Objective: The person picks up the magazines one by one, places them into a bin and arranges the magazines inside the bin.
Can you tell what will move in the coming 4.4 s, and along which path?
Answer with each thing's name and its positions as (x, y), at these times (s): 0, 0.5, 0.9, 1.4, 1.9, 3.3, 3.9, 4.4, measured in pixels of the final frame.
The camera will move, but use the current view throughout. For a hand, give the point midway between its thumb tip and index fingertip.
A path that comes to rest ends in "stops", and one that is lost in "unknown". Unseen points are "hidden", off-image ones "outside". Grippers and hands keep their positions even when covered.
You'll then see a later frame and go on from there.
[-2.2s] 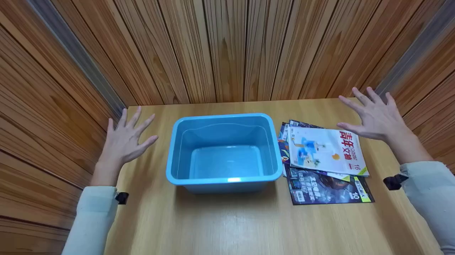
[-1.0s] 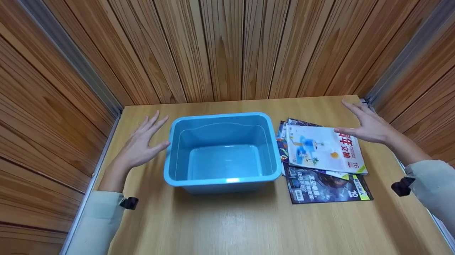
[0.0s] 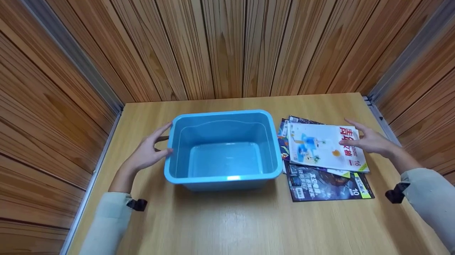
white magazine with red title: (326, 147) (326, 147) (326, 147) (327, 147) (327, 146) (327, 144) (328, 140) (330, 137)
right hand: (348, 130) (349, 134) (351, 139) (353, 144) (354, 143) (355, 137) (357, 131) (360, 128)

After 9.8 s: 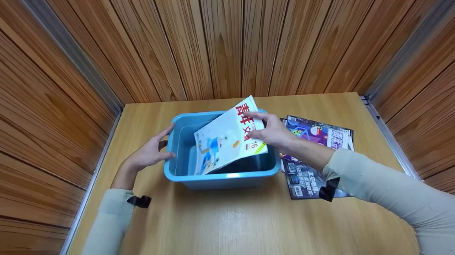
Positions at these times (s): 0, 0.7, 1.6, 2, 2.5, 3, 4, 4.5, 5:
white magazine with red title: (228, 139) (217, 142) (216, 145) (218, 149) (221, 152) (223, 154) (225, 158) stops
right hand: (248, 124) (233, 128) (225, 133) (229, 141) (234, 148) (240, 153) (247, 139) (245, 132) (245, 125)

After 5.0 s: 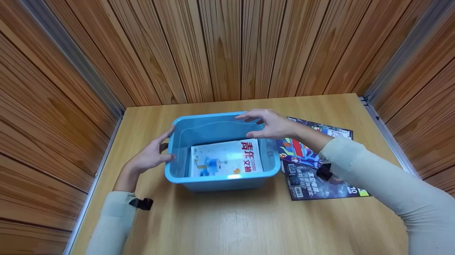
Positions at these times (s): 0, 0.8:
right hand: (245, 127) (266, 121)

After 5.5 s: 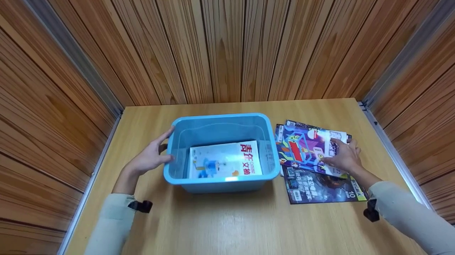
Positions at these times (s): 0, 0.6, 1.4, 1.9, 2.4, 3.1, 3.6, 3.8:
purple cartoon-cover magazine: (313, 149) (314, 149) (313, 148) (313, 149) (313, 145) (315, 139) (317, 132) (317, 132)
right hand: (331, 149) (333, 148) (335, 146) (334, 145) (336, 137) (338, 131) (343, 124) (343, 124)

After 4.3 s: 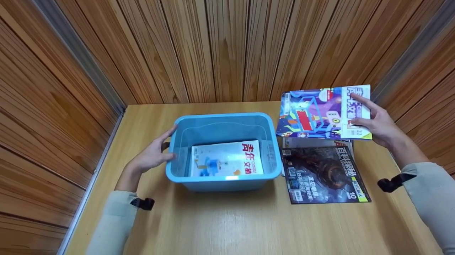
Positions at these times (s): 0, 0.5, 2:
left hand: (180, 140) (185, 155) (215, 165)

